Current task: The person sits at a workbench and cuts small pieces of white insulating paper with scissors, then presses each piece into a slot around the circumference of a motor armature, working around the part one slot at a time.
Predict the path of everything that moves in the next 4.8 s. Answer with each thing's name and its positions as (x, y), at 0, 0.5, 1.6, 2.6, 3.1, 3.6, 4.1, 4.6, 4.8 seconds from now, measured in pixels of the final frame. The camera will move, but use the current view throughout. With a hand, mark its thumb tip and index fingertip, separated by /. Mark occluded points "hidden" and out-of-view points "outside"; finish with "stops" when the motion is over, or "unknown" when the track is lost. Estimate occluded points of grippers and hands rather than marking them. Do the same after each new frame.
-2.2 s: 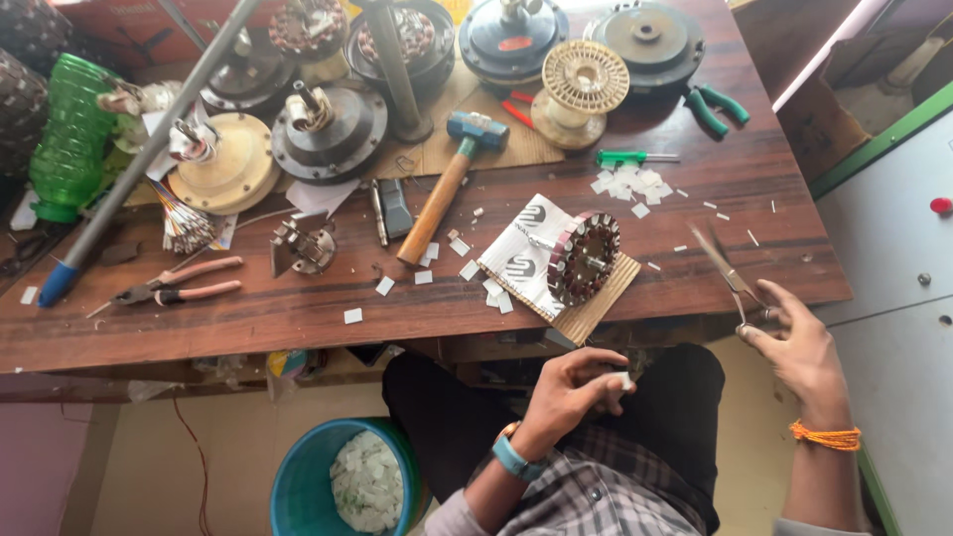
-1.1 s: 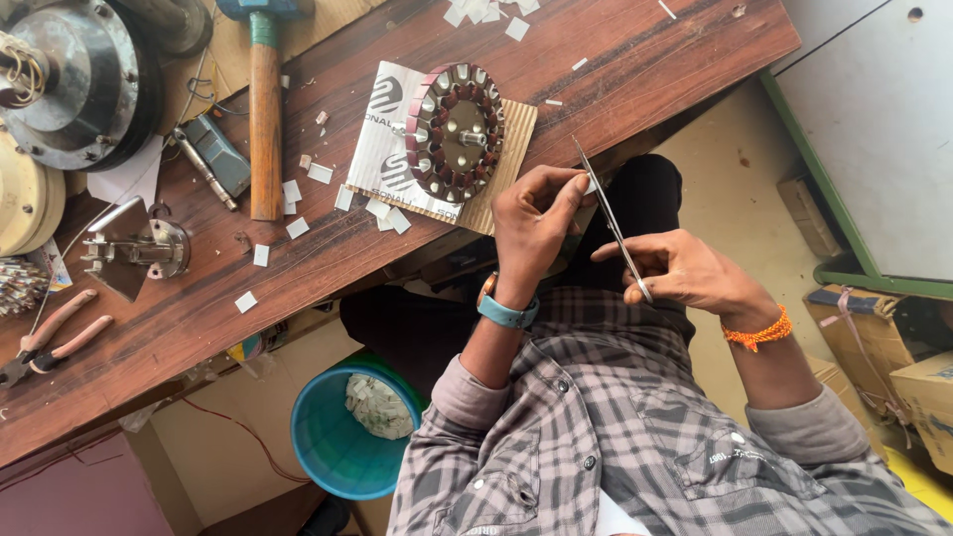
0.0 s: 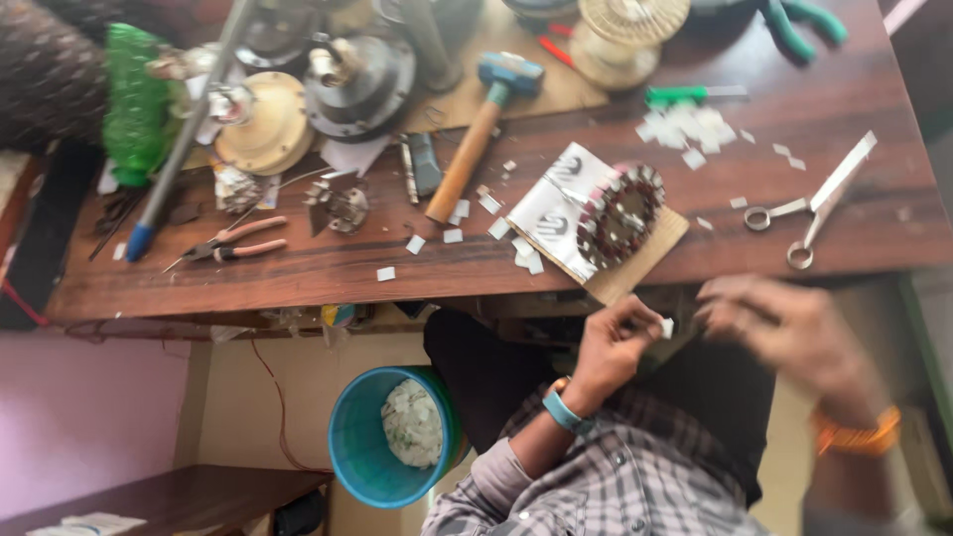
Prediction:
slotted motor armature with shaft: (619, 216) (619, 216) (619, 216) (631, 194) (634, 191) (632, 202) stops
small white insulating paper piece: (667, 326) (675, 322) (657, 335) (615, 226) (633, 194) (636, 191) (636, 186) hidden hidden
left hand: (660, 328)/(659, 328) (663, 330)/(669, 314) (653, 335)/(647, 335) (617, 234)/(599, 182) (635, 214)/(608, 164) (640, 219)/(579, 143) (642, 216)/(622, 166) stops
right hand: (724, 322)/(713, 297) (676, 321)/(677, 317) (657, 345)/(662, 335) (622, 226)/(627, 222) (638, 196)/(640, 191) (646, 187)/(646, 184) (639, 186)/(646, 188) (635, 191)/(640, 187) (632, 194)/(637, 186)

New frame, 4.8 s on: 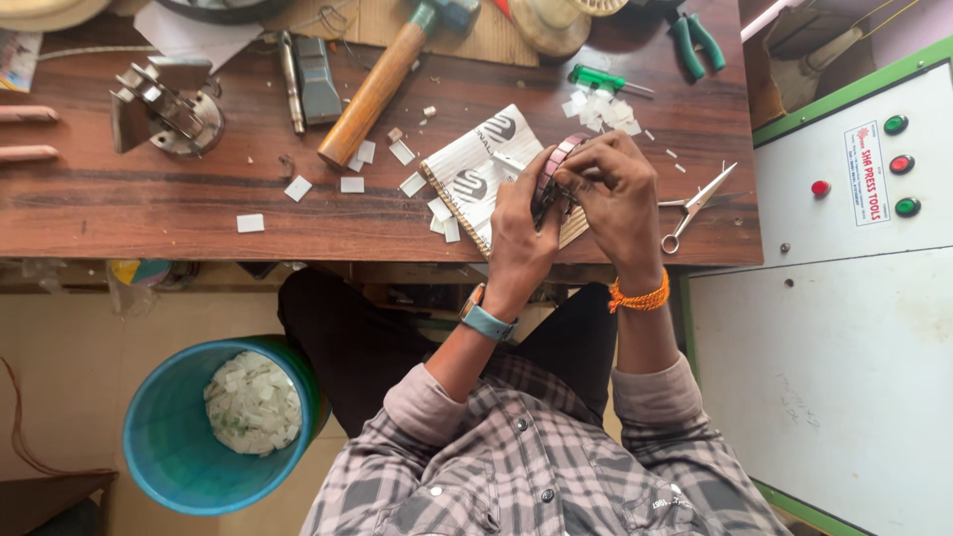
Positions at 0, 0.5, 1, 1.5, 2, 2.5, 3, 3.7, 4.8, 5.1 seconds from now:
slotted motor armature with shaft: (563, 179) (561, 173) (552, 189) (544, 186) (552, 188) (548, 189) (554, 185) stops
small white insulating paper piece: hidden hidden hidden hidden hidden hidden hidden hidden (389, 277) (429, 301)
left hand: (563, 200)/(551, 145) (563, 154)/(541, 154) (537, 172)/(521, 157) (526, 176)/(515, 147) (526, 181)/(511, 165) (526, 198)/(513, 167) (523, 213)/(512, 183) (515, 212)/(510, 187) (392, 279)/(378, 279) (425, 301)/(425, 298)
right hand: (558, 172)/(564, 165) (584, 195)/(582, 189) (563, 204)/(563, 196) (552, 209)/(550, 201) (555, 214)/(557, 207) (560, 212)/(560, 207) (546, 186)/(552, 169) (549, 177)/(541, 184) (635, 242)/(635, 213) (681, 270)/(693, 259)

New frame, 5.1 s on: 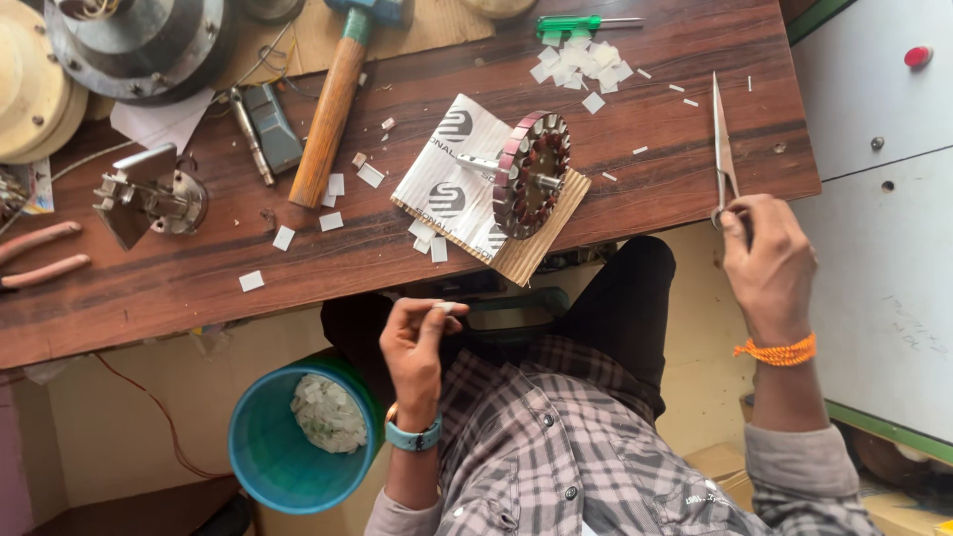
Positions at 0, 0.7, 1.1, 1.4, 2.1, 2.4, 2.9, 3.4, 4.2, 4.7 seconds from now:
steel scissors: (724, 161) (615, 316) (609, 319) (605, 313) (744, 165) (716, 141) stops
small white insulating paper piece: (444, 307) (598, 274) (594, 274) (590, 271) (559, 299) (531, 290) (551, 293) (537, 320) (568, 281) (518, 169)
left hand: (439, 308)/(440, 304) (591, 272)/(593, 264) (588, 271)/(589, 262) (585, 267)/(585, 264) (550, 299)/(548, 293) (527, 294)/(524, 296) (549, 296)/(543, 300) (543, 340)/(532, 328) (541, 282)/(538, 282) (518, 199)/(503, 158)
right hand: (723, 215)/(735, 200) (611, 396)/(583, 343) (602, 392)/(580, 352) (596, 383)/(581, 352) (725, 215)/(752, 205) (706, 173)/(710, 143) (562, 299)/(556, 288) (538, 315)/(543, 314) (577, 286)/(576, 287) (525, 168)/(525, 161)

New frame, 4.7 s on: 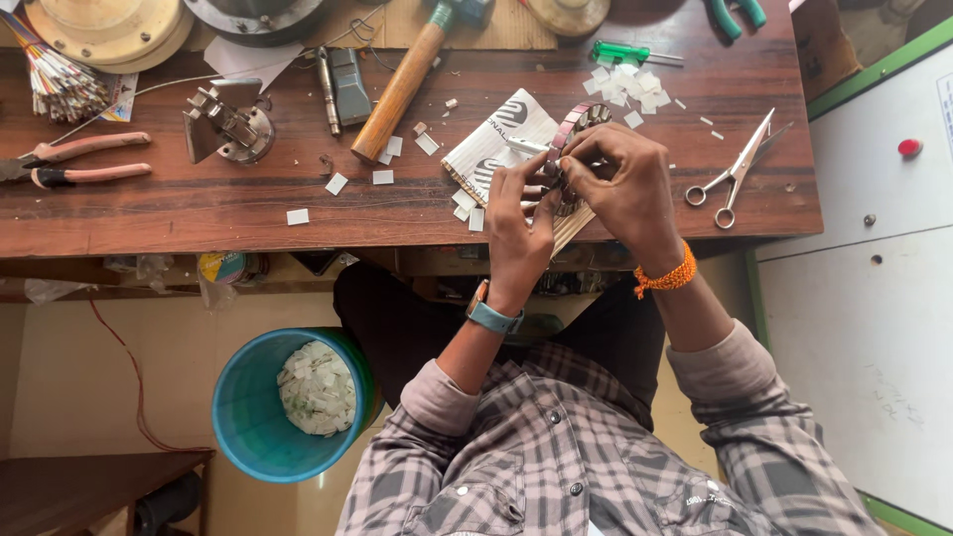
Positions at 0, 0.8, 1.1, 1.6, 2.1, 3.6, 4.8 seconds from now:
steel scissors: (737, 171) (737, 171) (737, 171) (737, 171) (737, 171) (737, 171) (635, 320)
small white insulating paper piece: hidden hidden hidden hidden hidden (457, 257) (620, 279)
left hand: (554, 192)/(549, 152) (567, 178)/(553, 129) (574, 144)/(557, 129) (557, 157)/(537, 148) (559, 162)/(539, 140) (460, 260)/(454, 258) (615, 274)/(617, 267)
right hand: (567, 163)/(569, 156) (567, 178)/(577, 150) (618, 176)/(617, 169) (621, 169)/(617, 164) (615, 166)/(611, 159) (707, 207)/(717, 195) (618, 390)/(598, 349)

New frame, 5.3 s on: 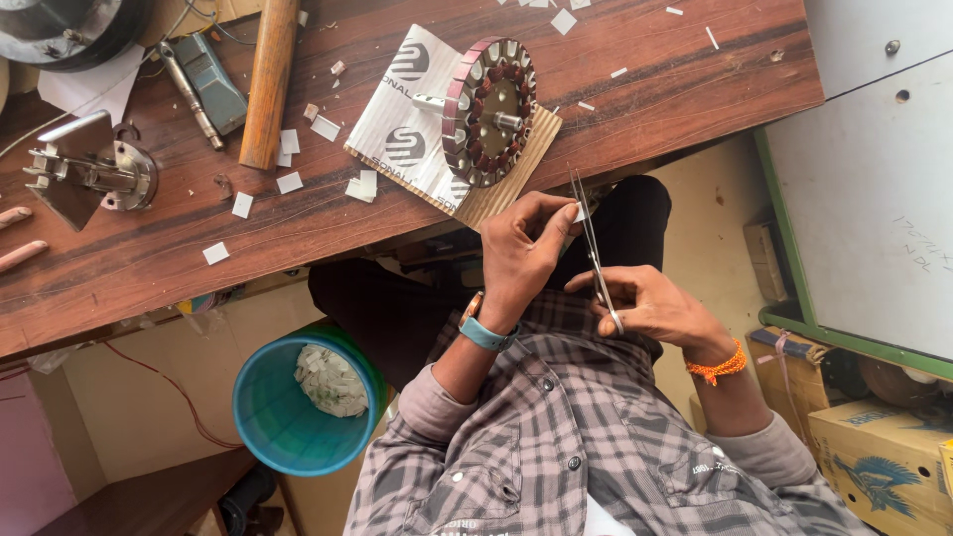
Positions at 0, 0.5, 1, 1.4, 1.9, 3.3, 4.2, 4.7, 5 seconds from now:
steel scissors: (596, 261) (595, 252) (741, 66) (702, 67) stops
slotted motor armature with shaft: (490, 112) (490, 112) (490, 112) (490, 112) (490, 112) (490, 112) (474, 127) (478, 122) (480, 120)
small white insulating paper piece: (578, 211) (576, 210) (548, 256) (538, 249) (544, 269) (564, 218) (540, 112) (494, 135) (466, 102)
left hand: (574, 209)/(574, 205) (569, 203)/(573, 205) (543, 258)/(541, 252) (533, 253)/(529, 254) (543, 284)/(534, 257) (534, 236)/(530, 222) (447, 141)/(421, 87) (468, 160)/(438, 107) (479, 155)/(446, 100)
right hand: (592, 334)/(570, 292) (592, 317)/(586, 308) (731, 133)/(763, 122) (561, 254)/(550, 227) (551, 256)/(556, 259) (576, 218)/(580, 218) (543, 113)/(547, 105) (504, 135)/(504, 129) (472, 98)/(477, 95)

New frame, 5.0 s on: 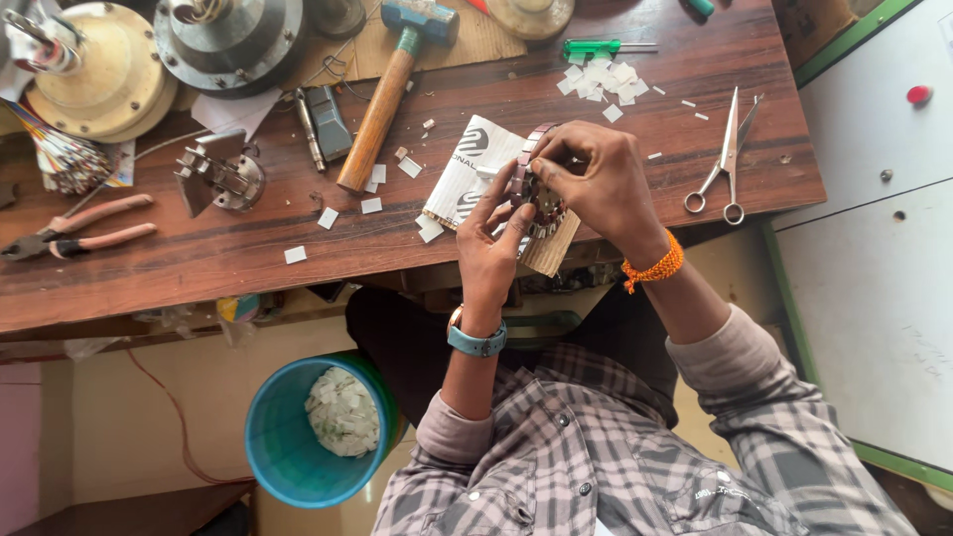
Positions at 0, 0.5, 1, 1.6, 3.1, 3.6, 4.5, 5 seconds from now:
steel scissors: (727, 161) (727, 161) (727, 161) (727, 161) (727, 161) (727, 161) (727, 161) (742, 187)
small white insulating paper piece: hidden hidden hidden (432, 232) (432, 232) (420, 233) (527, 290) (514, 303)
left hand: (534, 209)/(513, 163) (546, 209)/(526, 163) (550, 203)/(525, 154) (553, 211)/(528, 154) (453, 232)/(429, 214) (409, 249)/(405, 241) (521, 293)/(525, 287) (508, 299)/(512, 296)
right hand: (538, 162)/(543, 160) (541, 172)/(544, 169) (546, 174)/(550, 152) (551, 167)/(555, 156) (637, 159)/(637, 153) (714, 214)/(721, 204) (722, 243)/(741, 211) (710, 250)/(758, 220)

